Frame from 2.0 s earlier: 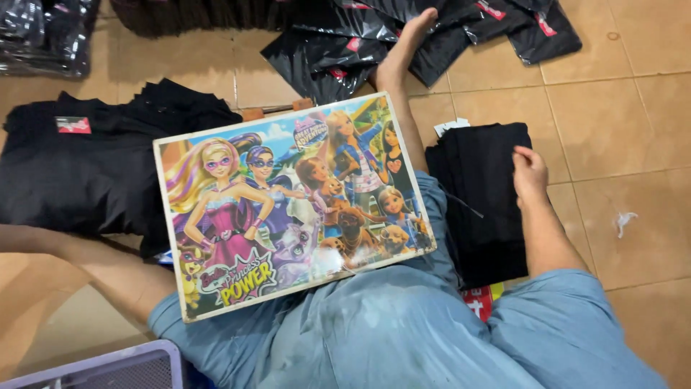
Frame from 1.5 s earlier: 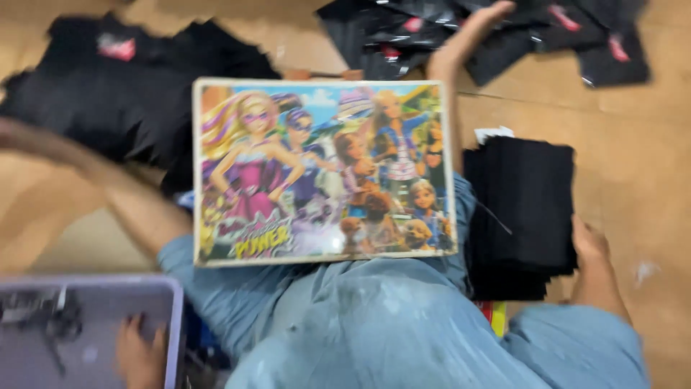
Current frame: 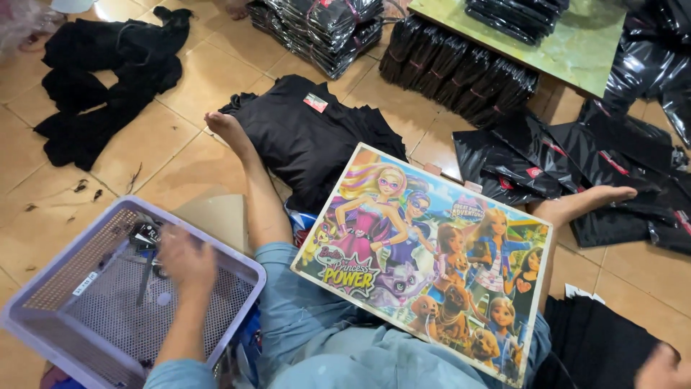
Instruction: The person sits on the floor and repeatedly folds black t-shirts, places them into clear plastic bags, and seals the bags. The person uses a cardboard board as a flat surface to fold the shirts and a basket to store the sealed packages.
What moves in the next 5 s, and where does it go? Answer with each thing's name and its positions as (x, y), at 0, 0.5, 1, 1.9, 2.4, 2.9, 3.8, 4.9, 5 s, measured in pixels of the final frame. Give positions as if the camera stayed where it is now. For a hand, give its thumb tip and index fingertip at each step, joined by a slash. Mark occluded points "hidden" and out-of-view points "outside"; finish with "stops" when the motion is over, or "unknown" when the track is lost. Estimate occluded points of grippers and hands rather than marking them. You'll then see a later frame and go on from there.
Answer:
purple plastic basket: (135, 297) (135, 297) (135, 297) (121, 292) (129, 289) (141, 293) stops
black-handled scissors: (151, 263) (151, 263) (151, 263) (151, 263) (151, 263) (151, 263) (158, 262) (175, 292) (175, 292)
left hand: (210, 245)/(178, 228) (302, 231)/(294, 205) (205, 284)/(185, 280) (181, 328)/(187, 312) (214, 324)/(196, 300) (222, 326)/(223, 298) (202, 272)/(185, 257) (233, 165)/(225, 137) (313, 194)/(315, 172)

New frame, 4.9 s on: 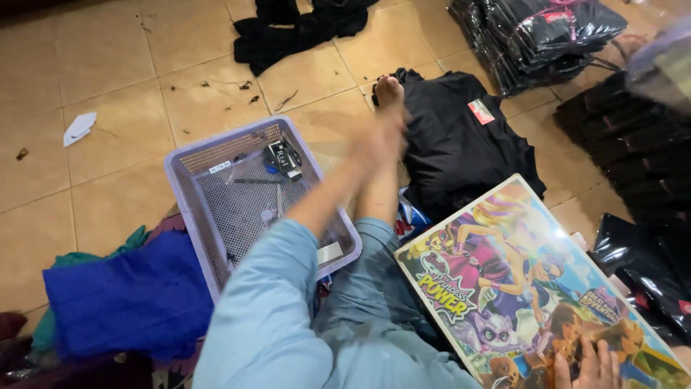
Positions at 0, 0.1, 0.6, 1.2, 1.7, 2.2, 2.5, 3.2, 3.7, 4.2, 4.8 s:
loose bunch of clear plastic bags: (661, 65) (661, 65) (661, 65) (661, 65) (661, 65) (661, 65) (673, 112) (631, 73) (386, 126) (389, 163) (403, 152)
left hand: (396, 140)/(408, 113) (451, 206)/(464, 186) (494, 309)/(513, 281) (492, 310)/(513, 279) (602, 204)/(617, 138) (682, 162)/outside (685, 147)/(671, 96) (659, 140)/(650, 143) (403, 157)/(400, 145) (382, 186)/(378, 186) (411, 177)/(395, 183)
right hand: (562, 355)/(587, 342) (560, 356)/(587, 343) (552, 353)/(574, 336) (549, 355)/(577, 339) (558, 355)/(578, 337) (558, 353)/(577, 334) (552, 355)/(578, 336) (554, 351)/(574, 331) (557, 355)/(582, 336) (557, 359)/(583, 341) (557, 359)/(582, 343)

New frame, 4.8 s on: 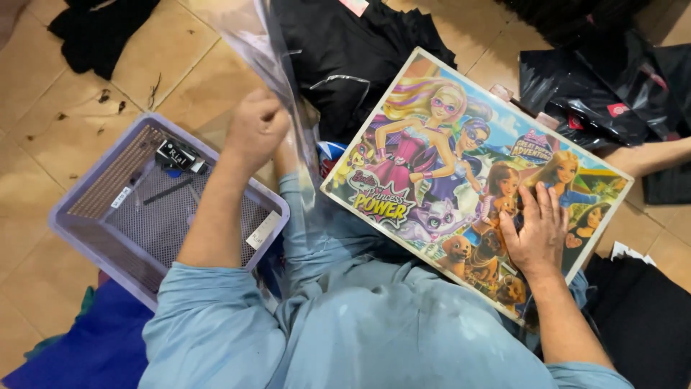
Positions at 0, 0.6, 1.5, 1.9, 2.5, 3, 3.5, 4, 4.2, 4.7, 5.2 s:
loose bunch of clear plastic bags: (275, 86) (332, 96) (345, 99) (343, 93) (353, 65) (336, 92) stops
single clear plastic bag: hidden hidden hidden (492, 180) (580, 195) (551, 194) (550, 189) (531, 182) (510, 190) (561, 141) (579, 185)
left hand: (280, 112)/(265, 128) (360, 183)/(362, 165) (375, 139)/(372, 135) (455, 249)/(454, 241) (417, 172)/(436, 166) (421, 196)/(440, 181) (462, 235)/(460, 222) (471, 230)/(465, 221) (497, 230)/(492, 221) (483, 269)/(481, 265) (458, 231)/(467, 213)
right hand: (504, 214)/(522, 187) (497, 216)/(519, 188) (502, 216)/(522, 190) (507, 254)/(522, 227) (451, 260)/(453, 234) (498, 282)/(506, 261) (466, 272)/(472, 256) (467, 271)/(470, 253) (490, 274)/(495, 257) (597, 227)/(592, 196) (455, 257)/(463, 234)

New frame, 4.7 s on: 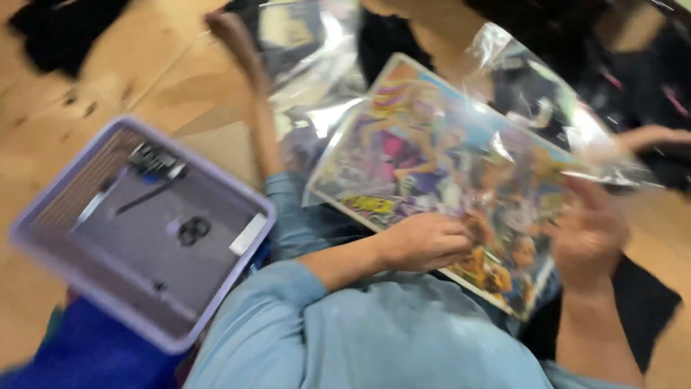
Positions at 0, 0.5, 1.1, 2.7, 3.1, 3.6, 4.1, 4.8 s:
single clear plastic bag: (540, 124) (556, 166) (601, 191) (472, 155) (462, 117) (462, 117) (444, 149) (460, 153)
folded black t-shirt: (637, 313) (637, 313) (637, 313) hidden (478, 189) (465, 194) (504, 205) (578, 291)
left hand: (469, 257)/(466, 253) (442, 224)/(450, 207) (448, 222)/(441, 216) (434, 241)/(443, 218) (417, 198)/(425, 187) (467, 239)/(462, 189) (436, 208)/(445, 200) (449, 214)/(445, 203)
right hand: (569, 213)/(563, 185) (441, 248)/(447, 226) (460, 266)/(465, 249) unknown

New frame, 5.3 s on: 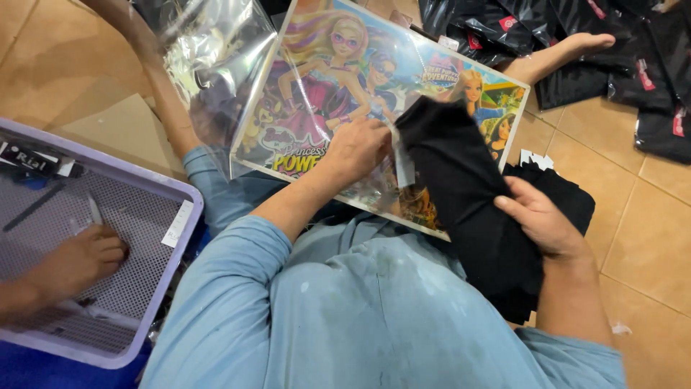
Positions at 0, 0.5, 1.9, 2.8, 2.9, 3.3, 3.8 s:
single clear plastic bag: (362, 92) (347, 86) (403, 77) (401, 68) (406, 65) (408, 77) (426, 88)
folded black t-shirt: (470, 200) (449, 200) (423, 145) (401, 150) (396, 152) (394, 157) (394, 160)
left hand: (381, 148)/(380, 146) (389, 118)/(381, 114) (364, 167)/(364, 169) (350, 167)/(349, 147) (348, 165)/(351, 144) (334, 163)/(338, 165) (331, 169)/(331, 174)
right hand: (498, 201)/(487, 182) (464, 193)/(450, 179) (450, 154)/(447, 144) (458, 159)/(456, 152) (448, 166)/(446, 164) (453, 181)/(447, 181) (432, 196)/(434, 199)

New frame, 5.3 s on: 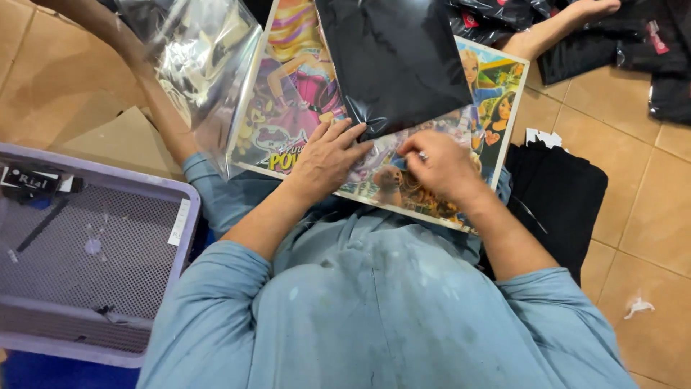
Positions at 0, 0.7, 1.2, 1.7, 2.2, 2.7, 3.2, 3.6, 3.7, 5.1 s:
single clear plastic bag: (394, 70) (397, 70) (397, 90) (398, 113) (396, 104) (400, 96) (415, 89) (426, 96) (430, 96) (424, 94)
folded black t-shirt: (391, 63) (394, 63) (398, 79) (399, 103) (396, 99) (399, 91) (415, 85) (426, 92) (430, 91) (423, 88)
flat stack of clear plastic bags: hidden hidden hidden (90, 238) (90, 238) (90, 238) (67, 232) (73, 228) (87, 220) (113, 230)
left hand: (356, 154)/(372, 145) (356, 159)/(373, 145) (344, 180)/(354, 163) (335, 193)/(342, 186) (334, 171)/(336, 167) (331, 149)/(330, 141) (160, 227)/(144, 221) (110, 249)/(65, 254) (87, 269)/(60, 293) (101, 273)/(92, 278)
right hand: (409, 155)/(403, 150) (380, 176)/(383, 169) (496, 277)/(501, 278) (455, 219)/(438, 197) (446, 181)/(446, 178) (451, 162)/(460, 142) (472, 143)/(477, 132) (485, 137)/(490, 124) (486, 137)/(489, 131) (479, 141)/(484, 133)

